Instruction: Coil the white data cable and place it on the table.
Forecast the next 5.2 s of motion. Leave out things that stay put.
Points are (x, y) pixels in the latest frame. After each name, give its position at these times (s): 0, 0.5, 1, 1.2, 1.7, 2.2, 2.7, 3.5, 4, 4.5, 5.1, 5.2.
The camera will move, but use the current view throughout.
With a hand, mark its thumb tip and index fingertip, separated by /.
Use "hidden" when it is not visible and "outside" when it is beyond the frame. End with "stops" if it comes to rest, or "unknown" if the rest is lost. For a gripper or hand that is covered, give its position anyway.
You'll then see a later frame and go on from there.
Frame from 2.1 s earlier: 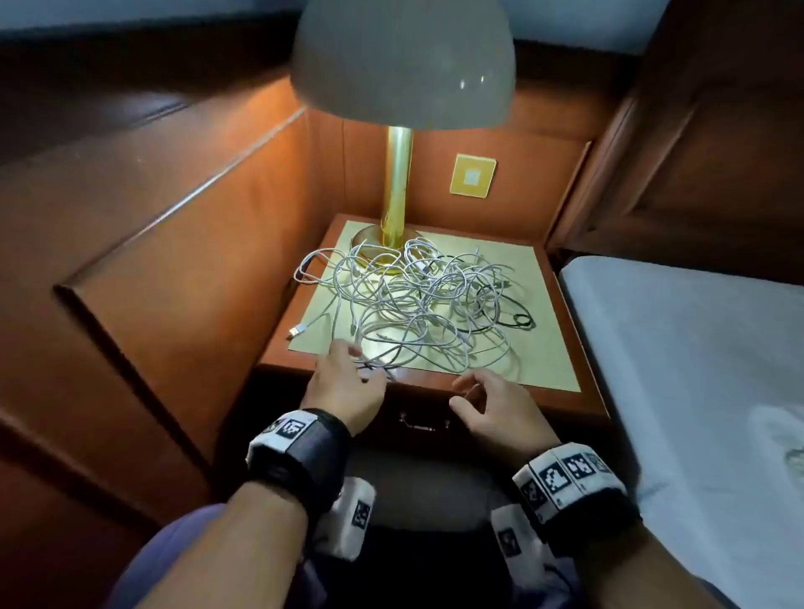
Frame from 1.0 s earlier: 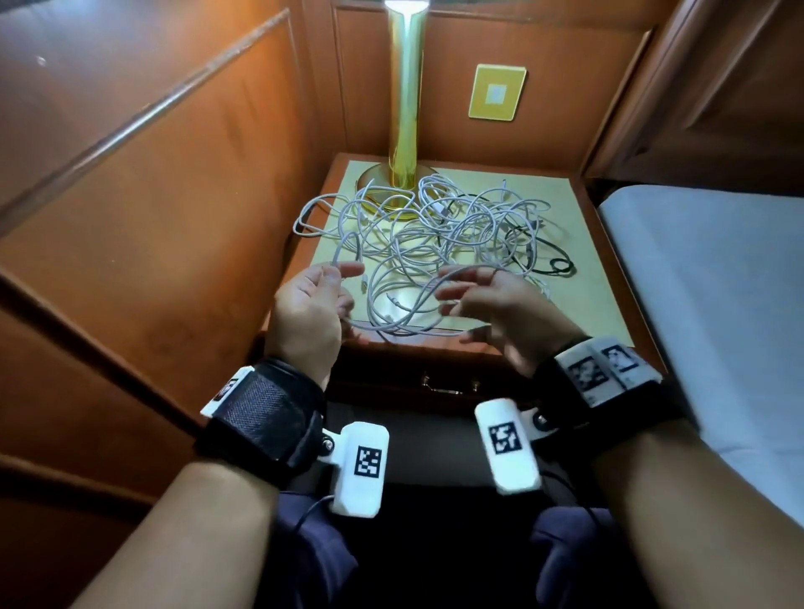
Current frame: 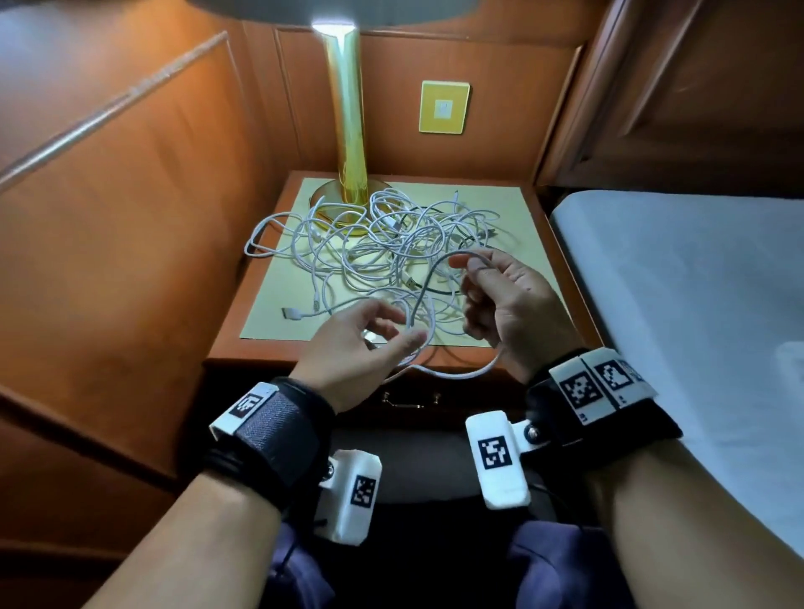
white data cable: (421, 316) (441, 323) (424, 335) (427, 320) (433, 308) (413, 300) (381, 310) (464, 548) (467, 425) (457, 316) (500, 403) (504, 406)
left hand: (421, 329)/(406, 328) (425, 361)/(399, 318) (384, 298)/(351, 259) (379, 298)/(357, 263) (385, 304)/(362, 289) (442, 323)/(438, 324) (377, 269)/(387, 288) (483, 513)/(463, 497) (486, 383)/(460, 379) (418, 319)/(402, 333) (507, 363)/(488, 346) (499, 355)/(494, 336)
right hand: (471, 264)/(452, 264) (541, 243)/(537, 246) (438, 349)/(465, 359) (468, 292)/(501, 324) (533, 245)/(514, 246) (508, 236)/(506, 274) (414, 345)/(406, 293) (550, 454)/(535, 400) (555, 389)/(555, 428) (692, 314)/(652, 289) (541, 371)/(511, 395) (547, 375)/(503, 389)

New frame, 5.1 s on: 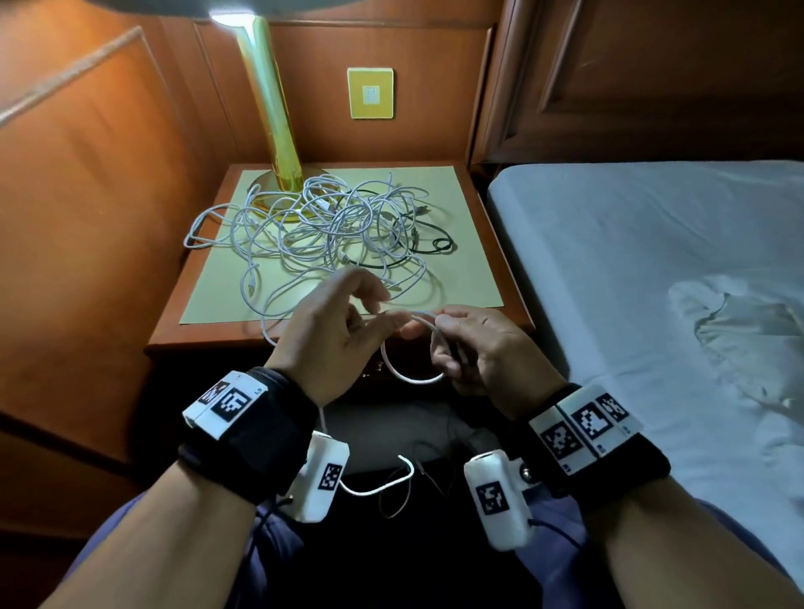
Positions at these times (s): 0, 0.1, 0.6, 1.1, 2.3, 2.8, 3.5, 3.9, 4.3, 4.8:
white data cable: (400, 345) (405, 348) (397, 331) (397, 325) (443, 304) (426, 312) (461, 284) (455, 271) (452, 278) (435, 316)
left hand: (403, 310)/(388, 298) (397, 304)/(396, 290) (395, 288)/(389, 310) (396, 289)/(396, 298) (416, 330)/(412, 335) (406, 316)/(389, 315) (339, 272)/(340, 275) (392, 318)/(373, 330) (376, 306)/(357, 335) (433, 340)/(412, 368)
right hand: (435, 315)/(414, 340) (438, 317)/(409, 337) (420, 340)/(409, 318) (426, 322)/(417, 319) (473, 286)/(458, 305) (448, 305)/(450, 333) (517, 254)/(509, 280) (501, 261)/(481, 276) (491, 272)/(476, 287) (440, 307)/(442, 334)

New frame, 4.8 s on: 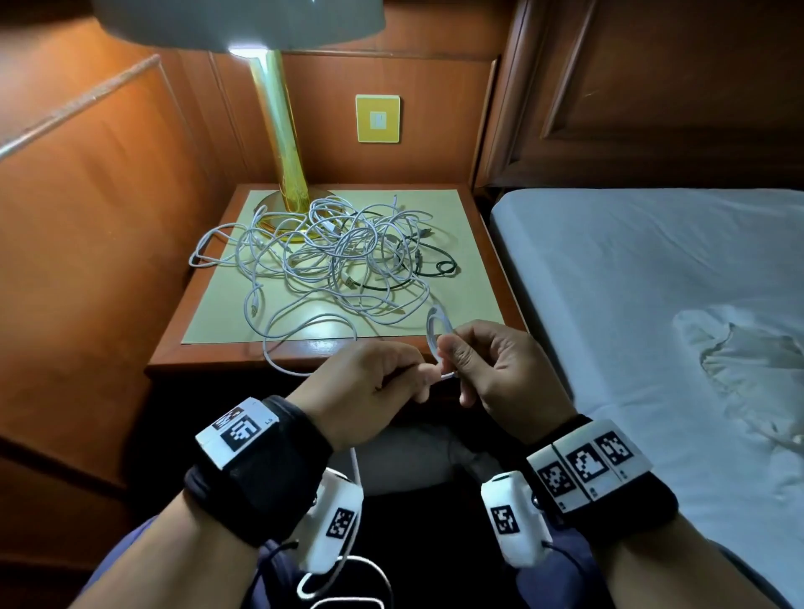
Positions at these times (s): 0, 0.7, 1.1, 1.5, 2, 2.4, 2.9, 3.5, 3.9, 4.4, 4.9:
white data cable: (438, 345) (446, 334) (466, 305) (441, 330) (438, 372) (481, 315) (474, 306) (464, 313) (448, 325) (440, 376) (491, 296)
left hand: (437, 370)/(415, 398) (380, 322)/(373, 331) (351, 306)/(335, 327) (444, 374)/(434, 391) (390, 328)/(388, 330) (346, 301)/(336, 307) (394, 341)/(373, 356) (453, 368)/(434, 378) (435, 368)/(452, 366) (384, 318)/(375, 322) (348, 321)/(348, 329)
right hand: (444, 336)/(446, 363) (486, 299)/(487, 331) (522, 282)/(508, 316) (456, 326)/(453, 350) (444, 345)/(456, 380) (532, 282)/(527, 318) (526, 288)/(513, 319) (491, 303)/(477, 334) (461, 321)/(454, 346) (443, 340)/(460, 381) (540, 284)/(529, 308)

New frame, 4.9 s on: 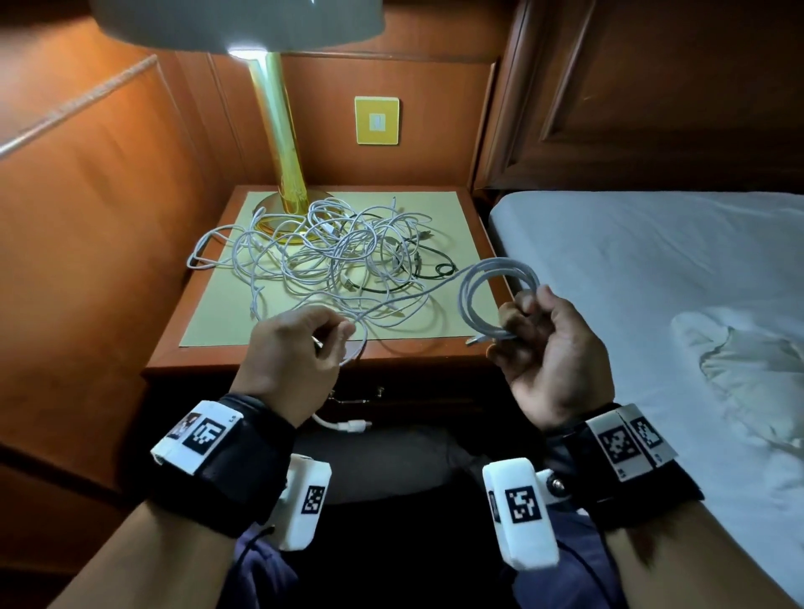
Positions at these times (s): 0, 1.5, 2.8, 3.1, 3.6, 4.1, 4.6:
white data cable: (492, 300) (370, 352) (355, 330) (360, 322) (373, 316) (456, 277) (390, 320)
left hand: (348, 325)/(348, 333) (321, 304)/(324, 310) (369, 324)/(357, 288) (358, 330)/(342, 295) (359, 327)/(336, 320) (378, 354)/(375, 348) (381, 310)/(382, 311)
right hand: (541, 288)/(530, 313) (382, 315)/(397, 346) (372, 297)/(358, 318) (372, 296)/(368, 323) (378, 301)/(377, 318) (484, 249)/(466, 270) (409, 284)/(406, 317)

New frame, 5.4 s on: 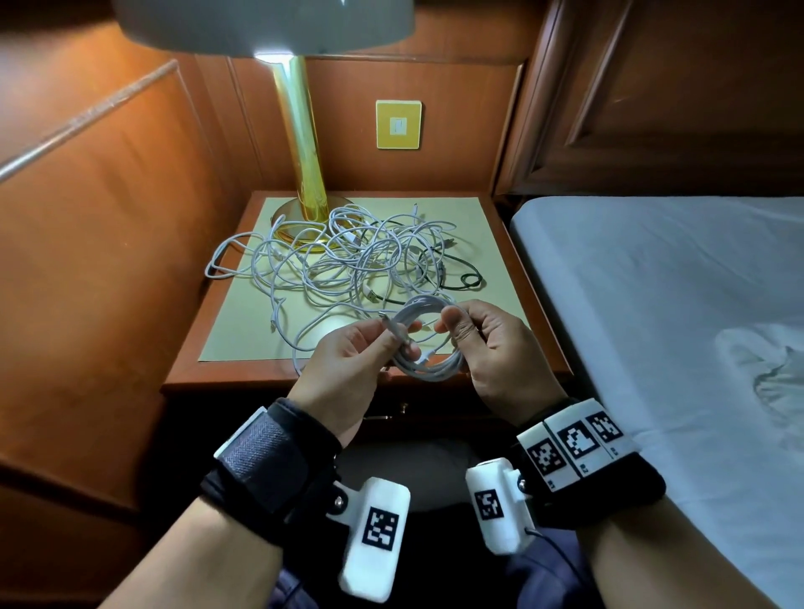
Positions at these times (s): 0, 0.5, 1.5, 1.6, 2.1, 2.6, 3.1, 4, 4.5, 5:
left hand: (400, 325)/(414, 336) (402, 321)/(420, 331) (393, 323)/(404, 316) (396, 325)/(410, 318) (405, 329)/(410, 332) (406, 333)/(411, 332) (404, 328)/(401, 325) (408, 332)/(409, 324) (396, 306)/(422, 309) (375, 301)/(411, 319)
right hand: (448, 306)/(442, 331) (449, 315)/(441, 332) (455, 300)/(440, 336) (457, 300)/(444, 337) (450, 296)/(452, 343) (454, 310)/(446, 345) (457, 335)/(453, 327) (453, 331)/(451, 327) (448, 322)/(455, 311) (427, 341)/(449, 303)

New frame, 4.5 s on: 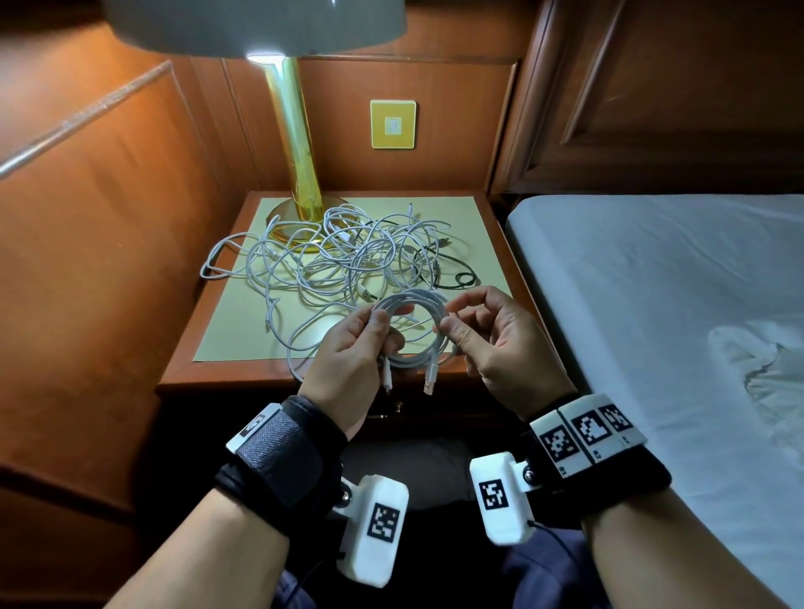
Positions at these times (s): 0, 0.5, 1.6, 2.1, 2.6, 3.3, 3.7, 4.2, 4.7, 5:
white data cable: (411, 329) (408, 327) (407, 335) (412, 329) (413, 320) (441, 341) (429, 336) (426, 336) (420, 342) (407, 344)
left hand: (387, 305)/(414, 308) (366, 301)/(403, 319) (373, 313)/(388, 338) (381, 307)/(396, 329) (383, 311)/(383, 311) (407, 333)/(407, 319) (402, 329)/(404, 335) (408, 335)/(404, 332) (401, 350)/(408, 322) (383, 339)/(400, 320)
right hand: (439, 321)/(446, 310) (418, 340)/(440, 302) (429, 326)/(426, 317) (430, 319)/(432, 314) (439, 315)/(431, 309) (443, 341)/(439, 325) (450, 330)/(445, 314) (452, 330)/(446, 313) (438, 338)/(436, 329) (447, 336)/(440, 331)

